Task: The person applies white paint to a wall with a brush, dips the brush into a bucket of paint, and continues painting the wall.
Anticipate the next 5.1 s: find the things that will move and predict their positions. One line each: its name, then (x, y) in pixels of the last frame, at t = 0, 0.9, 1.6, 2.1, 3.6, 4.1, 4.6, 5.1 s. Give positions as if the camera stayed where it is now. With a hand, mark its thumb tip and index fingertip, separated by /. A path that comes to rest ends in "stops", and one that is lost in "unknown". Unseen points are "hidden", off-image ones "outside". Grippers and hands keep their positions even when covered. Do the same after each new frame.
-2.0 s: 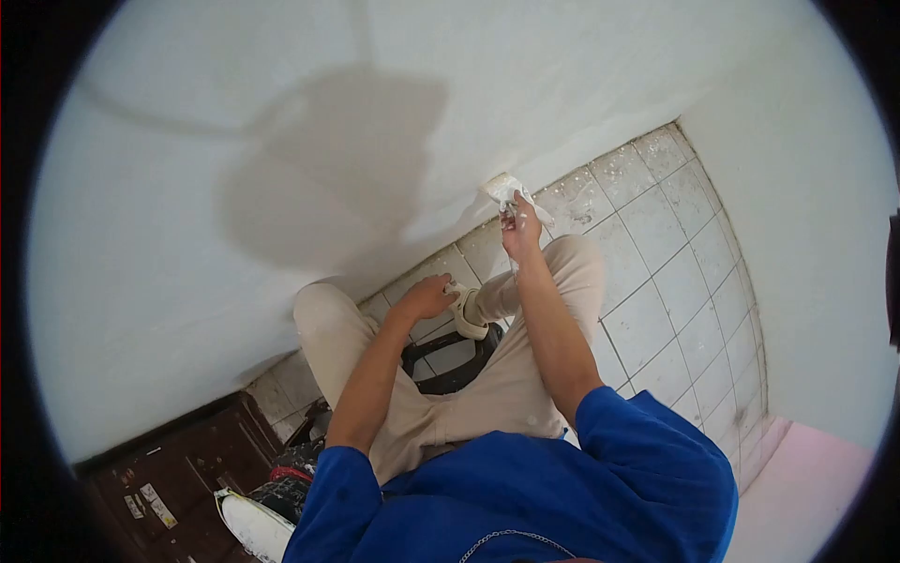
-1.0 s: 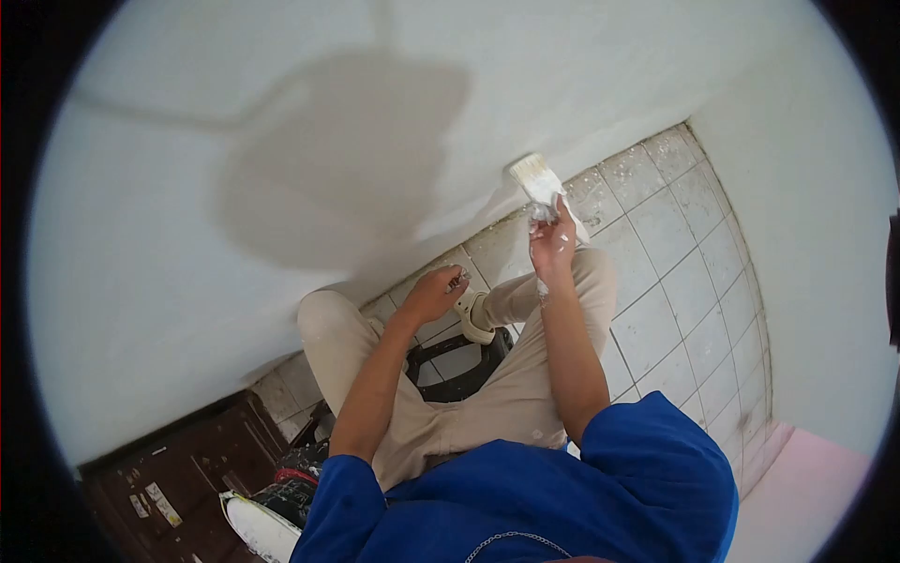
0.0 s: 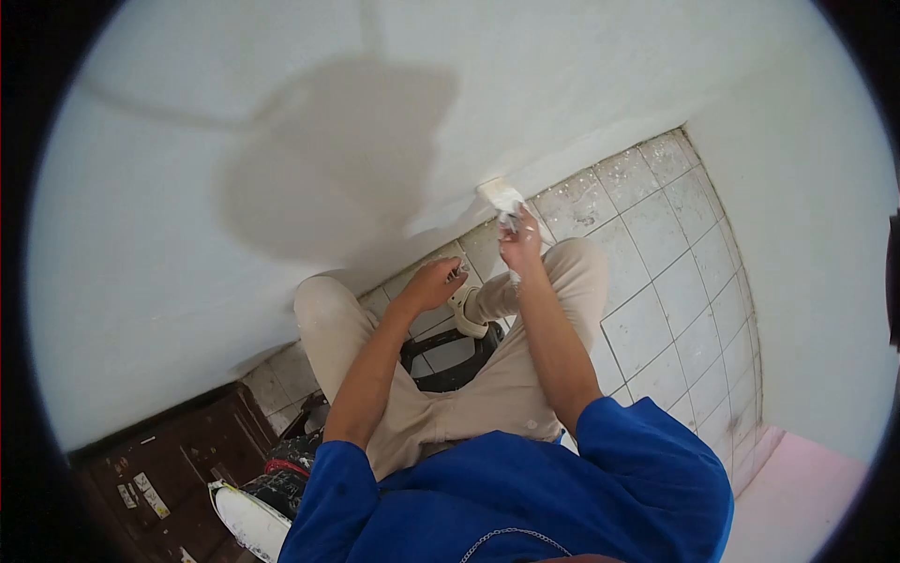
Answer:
white paintbrush: (512, 205) (548, 176) (526, 182) (480, 214) (466, 223) (456, 232) (445, 233) (435, 241)
left hand: (465, 275)/(457, 274) (461, 281)/(452, 278) (462, 281)/(454, 276) (460, 285)/(452, 275) (449, 294)/(440, 282) (455, 299)/(450, 284) (452, 302)/(447, 286) (450, 305)/(446, 289)
right hand: (518, 202)/(513, 203) (562, 188)/(553, 184) (543, 198)/(532, 188) (487, 213)/(484, 213) (473, 224)/(471, 225) (464, 232)/(466, 231) (455, 239)/(457, 237) (445, 237)/(441, 233)

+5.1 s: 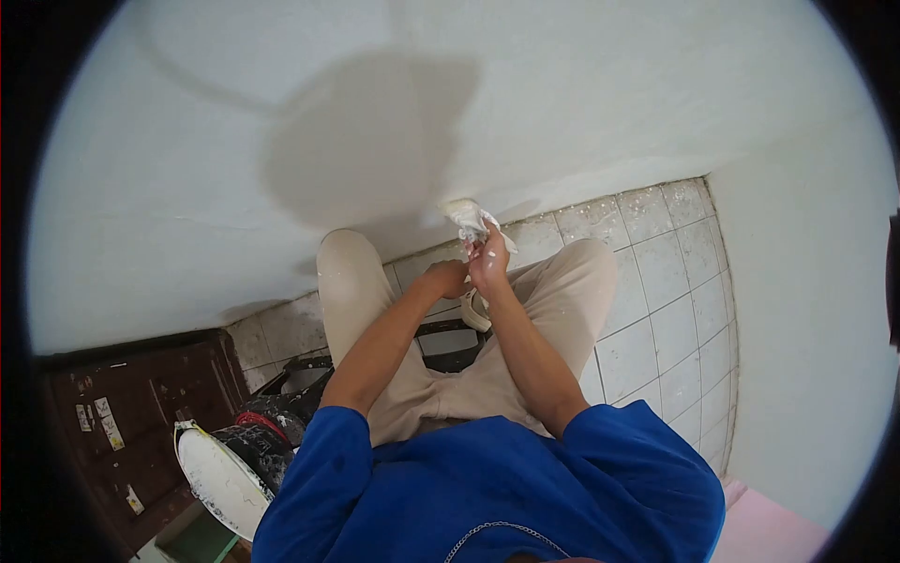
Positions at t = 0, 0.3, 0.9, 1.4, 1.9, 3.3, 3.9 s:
white paintbrush: (474, 222) (472, 233) (480, 219) (477, 219) (476, 221) (464, 238) (463, 222)
right hand: (486, 220)/(481, 217) (483, 233)/(480, 231) (491, 217)/(483, 215) (491, 226)/(483, 221) (495, 224)/(488, 221) (472, 234)/(469, 233) (473, 222)/(468, 218)

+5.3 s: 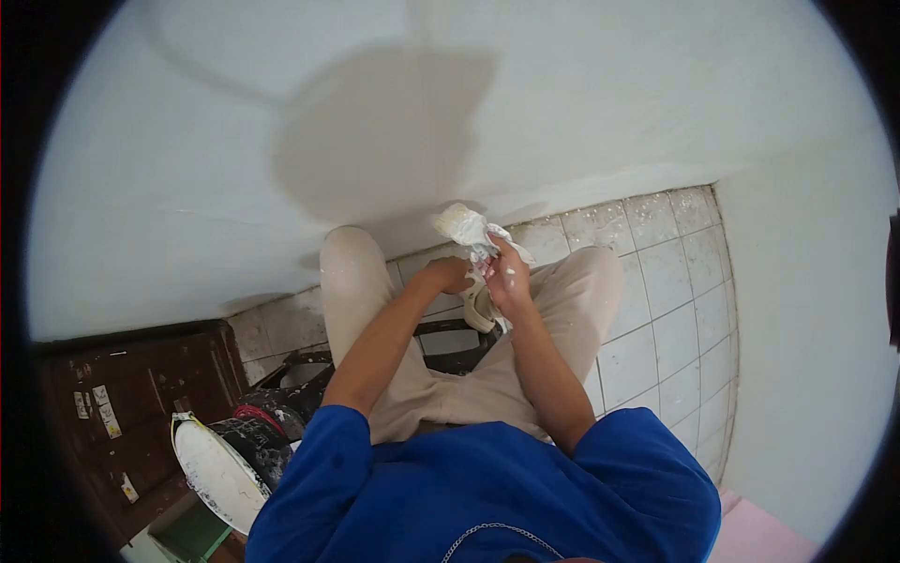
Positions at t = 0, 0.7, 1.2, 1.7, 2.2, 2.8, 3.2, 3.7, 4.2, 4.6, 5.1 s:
white paintbrush: (475, 232) (461, 224) (461, 229) (466, 226) (492, 240) (508, 215) (519, 211) (549, 203) (558, 213) (785, 66) (711, 169)
left hand: (470, 286)/(467, 272) (467, 295)/(458, 287) (468, 290)/(462, 282) (471, 288)/(469, 277) (472, 283)/(471, 268) (465, 286)/(463, 271) (465, 286)/(463, 271) (464, 280)/(460, 264) (469, 254)/(463, 241) (476, 258)/(466, 248) (468, 256)/(460, 252)
right hand: (492, 236)/(488, 231) (471, 225)/(467, 223) (483, 231)/(477, 227) (485, 232)/(484, 229) (501, 234)/(499, 232) (519, 218)/(515, 215) (532, 212)/(526, 209) (566, 212)/(558, 204) (574, 215)/(563, 206) (808, 122)/(792, 92) (737, 192)/(729, 173)

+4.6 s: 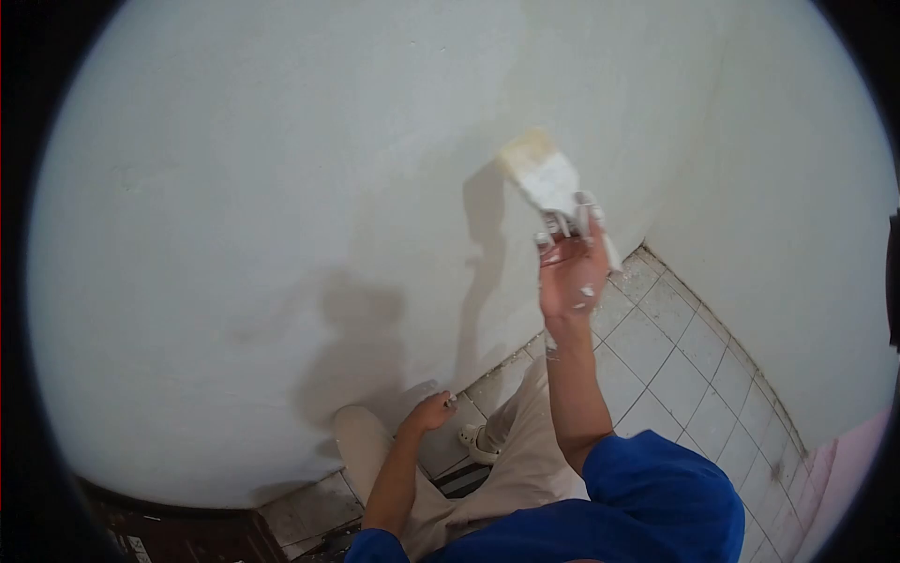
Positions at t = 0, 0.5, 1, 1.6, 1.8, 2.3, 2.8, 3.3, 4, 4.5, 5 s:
white paintbrush: (557, 191) (572, 273) (501, 345) (496, 358) (515, 261) (460, 385) (339, 450) outside outside outside outside
left hand: (457, 409)/(448, 404) (450, 409)/(444, 409) (422, 414)/(422, 414) (410, 422)/(408, 421) (413, 421)/(412, 421) (389, 427)/(387, 426) outside outside stops
right hand: (584, 216)/(573, 200) (598, 274)/(588, 265) (513, 338)/(508, 334) (505, 347)/(501, 343) (544, 282)/(535, 267) (473, 392)/(470, 385) (369, 459)/(354, 448) outside outside outside outside

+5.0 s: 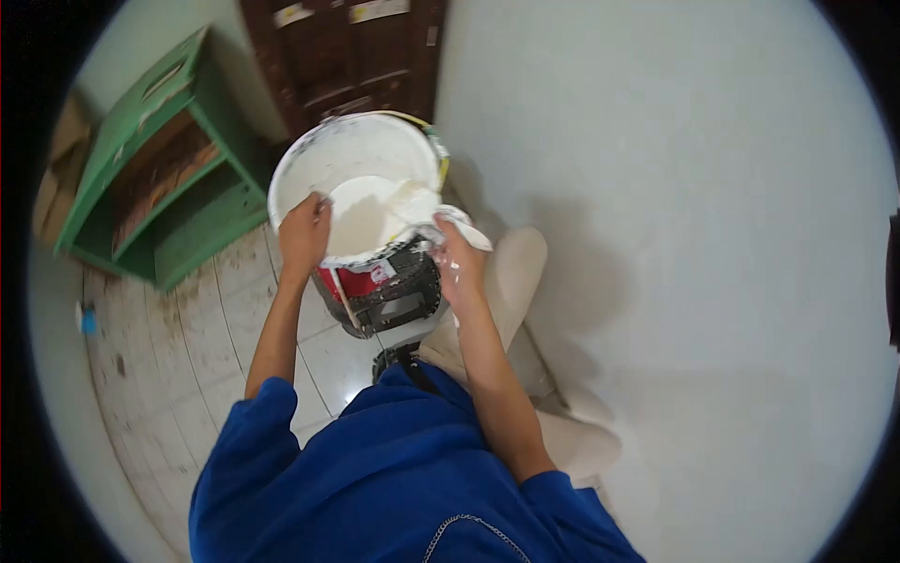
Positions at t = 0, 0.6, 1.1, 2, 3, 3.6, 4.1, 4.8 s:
white paintbrush: (432, 214) (457, 226) (606, 363) (603, 372) (605, 376) (615, 372) (606, 368) (599, 364)
left hand: (327, 206)/(322, 209) (337, 209)/(329, 211) (578, 309)/(576, 304) (560, 376)/(560, 367) (553, 375)/(556, 366) (553, 371)/(553, 361) (598, 363)/(591, 366) (595, 356)/(587, 359)
right hand: (438, 219)/(440, 216) (463, 233)/(463, 226) (607, 377)/(607, 370) (603, 377)/(602, 380) (605, 378)/(606, 379) (613, 379)/(613, 379) (604, 379)/(601, 376) (604, 382)/(600, 371)

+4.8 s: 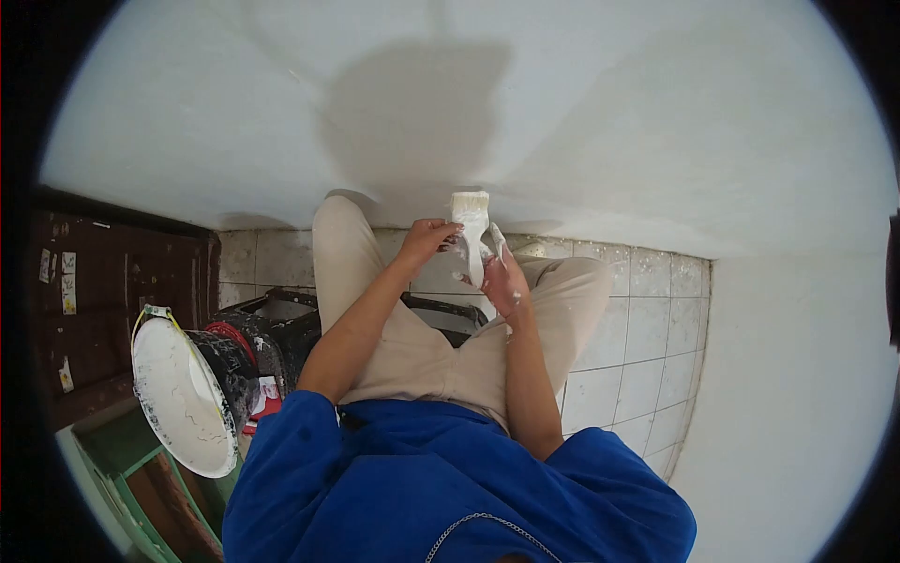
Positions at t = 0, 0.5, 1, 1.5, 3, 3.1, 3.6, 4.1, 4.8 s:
white paintbrush: (472, 229) (474, 226) (482, 217) (491, 217) (485, 227) (484, 225) (480, 226) (484, 218) (507, 204)
right hand: (494, 246)/(482, 233) (476, 231)/(465, 235) (486, 223)/(475, 223) (496, 223)/(484, 227) (489, 227)/(479, 232) (489, 227)/(479, 231) (485, 227)/(476, 232) (490, 219)/(481, 225) (515, 207)/(502, 208)

